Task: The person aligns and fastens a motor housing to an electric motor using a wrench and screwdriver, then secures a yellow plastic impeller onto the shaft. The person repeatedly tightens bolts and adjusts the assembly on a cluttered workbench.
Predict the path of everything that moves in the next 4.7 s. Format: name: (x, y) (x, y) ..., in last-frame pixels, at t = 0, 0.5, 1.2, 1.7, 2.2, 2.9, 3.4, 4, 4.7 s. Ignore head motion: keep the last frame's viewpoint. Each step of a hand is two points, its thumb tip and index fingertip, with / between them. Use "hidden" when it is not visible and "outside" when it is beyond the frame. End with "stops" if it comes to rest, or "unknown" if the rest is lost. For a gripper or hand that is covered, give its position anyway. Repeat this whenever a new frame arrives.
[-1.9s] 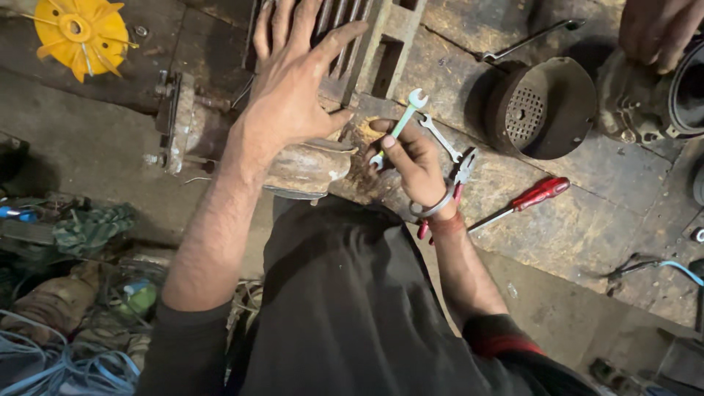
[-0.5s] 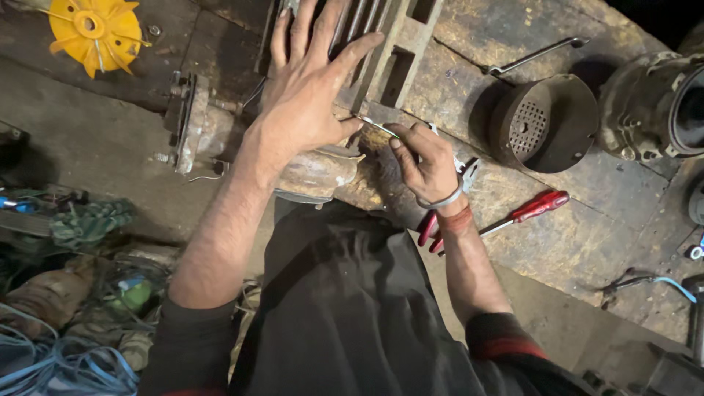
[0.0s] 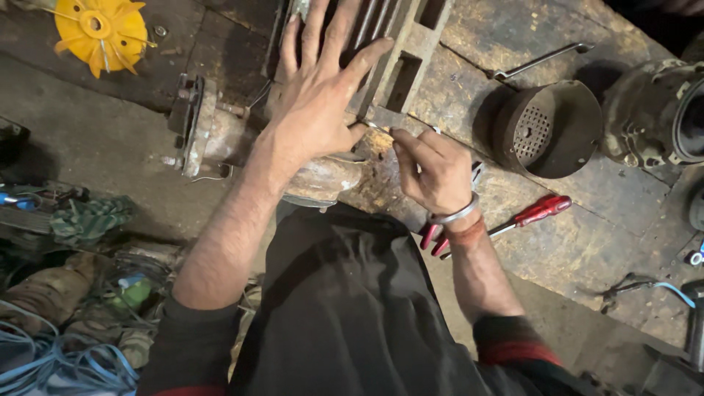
silver open-ended wrench: (381, 129) (389, 130) (405, 131) (405, 129) (376, 139) (405, 157) (420, 166) stops
yellow plastic impeller: (98, 25) (98, 25) (98, 25) (98, 25) (98, 25) (98, 25) (98, 25) (98, 25) (72, 25)
left hand: (360, 130)/(386, 39) (354, 126)/(384, 50) (359, 137)/(385, 54) (359, 134)/(385, 56) (357, 125)/(386, 59) (351, 108)/(372, 65) (97, 172)/(88, 169) (81, 53)/(50, 15) (23, 6)/outside
right hand: (398, 144)/(394, 132) (366, 130)/(375, 119) (428, 138)/(430, 125) (420, 136)/(431, 124) (369, 138)/(371, 126) (402, 136)/(397, 141) (363, 130)/(362, 135) (354, 130)/(358, 133) (357, 138)/(364, 137)

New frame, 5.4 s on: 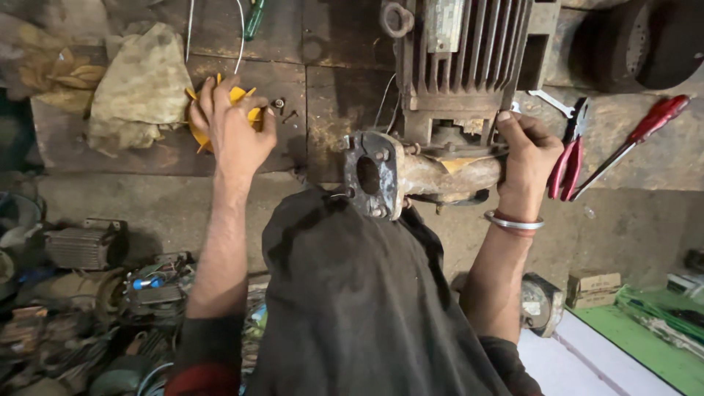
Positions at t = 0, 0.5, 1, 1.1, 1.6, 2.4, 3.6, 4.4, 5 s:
silver open-ended wrench: (515, 108) (515, 108) (515, 108) (515, 108) (515, 108) (484, 135) (485, 120) (470, 125) (514, 131)
left hand: (267, 115)/(264, 105) (259, 99)/(257, 91) (236, 101)/(245, 88) (226, 105)/(239, 90) (304, 106)/(320, 97) (498, 128)/(533, 102) (484, 132)/(500, 97) (485, 127)/(497, 102) (471, 132)/(499, 104)
right hand: (505, 118)/(508, 118) (504, 119)/(503, 121) (502, 119)/(505, 120) (501, 121)/(502, 123) (490, 126)/(492, 127) (503, 146)/(516, 140) (519, 109)/(528, 91) (512, 116)/(510, 99) (526, 128)/(572, 109)

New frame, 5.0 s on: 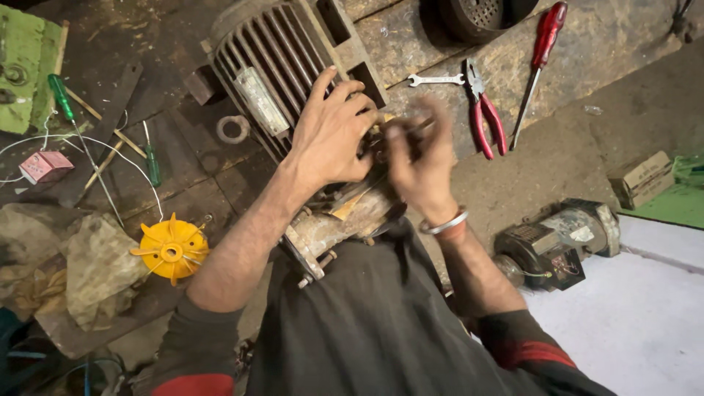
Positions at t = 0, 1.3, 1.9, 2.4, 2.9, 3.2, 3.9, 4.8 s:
silver open-ended wrench: (405, 130) (437, 140) (418, 120) stops
left hand: (364, 155)/(373, 120) (369, 150)/(374, 124) (362, 147)/(368, 132) (366, 139)/(371, 124) (371, 136)/(373, 120) (375, 135)/(374, 122) (384, 138)/(373, 124) (387, 149)/(372, 125)
right hand: (396, 134)/(420, 102) (433, 131)/(452, 113) (379, 146)/(380, 141) (370, 142)/(372, 141) (373, 141)/(375, 141) (375, 142)/(376, 145) (377, 141)/(376, 140) (380, 147)/(374, 141)

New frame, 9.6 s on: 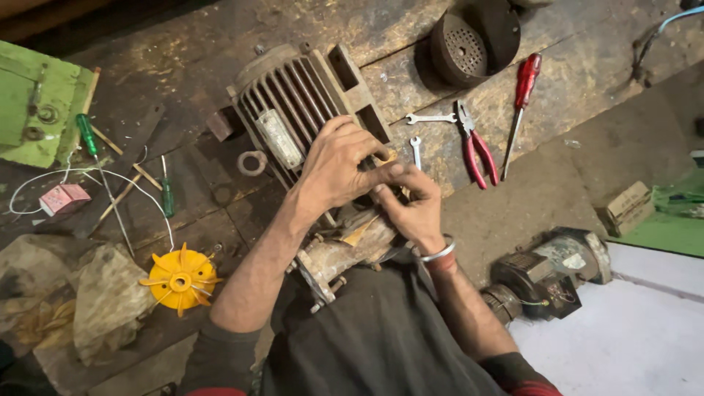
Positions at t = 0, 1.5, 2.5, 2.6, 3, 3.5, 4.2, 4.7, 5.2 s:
electric motor with pump housing: (312, 152) (312, 152) (312, 152) (312, 152) (312, 152) (309, 164) (295, 162) (347, 139) (390, 130)
left hand: (401, 175)/(381, 157) (225, 229)/(227, 215) (225, 245)/(220, 236) (231, 241)/(229, 230) (245, 174)/(222, 157) (196, 46)/(215, 44) (255, 41)/(267, 46) (314, 5)/outside (420, 39)/(416, 33)
right hand: (385, 184)/(387, 174) (371, 216)/(377, 215) (437, 153)/(440, 145) (446, 148)/(451, 140) (420, 236)/(420, 229) (317, 314)/(319, 299) (280, 308)/(287, 306) (391, 249)/(410, 246) (436, 213)/(487, 201)

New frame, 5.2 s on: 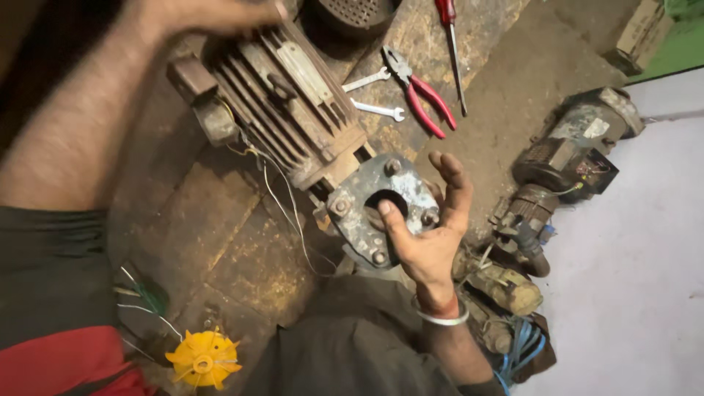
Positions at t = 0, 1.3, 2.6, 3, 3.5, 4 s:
electric motor with pump housing: (313, 132) hidden (279, 236) (266, 264) (273, 304) (273, 304)
left hand: (286, 20)/(284, 7) (280, 296)/(203, 255) (239, 290)/(212, 262) (239, 288)/(208, 270) (255, 288)/(183, 298) (272, 300)/(265, 294)

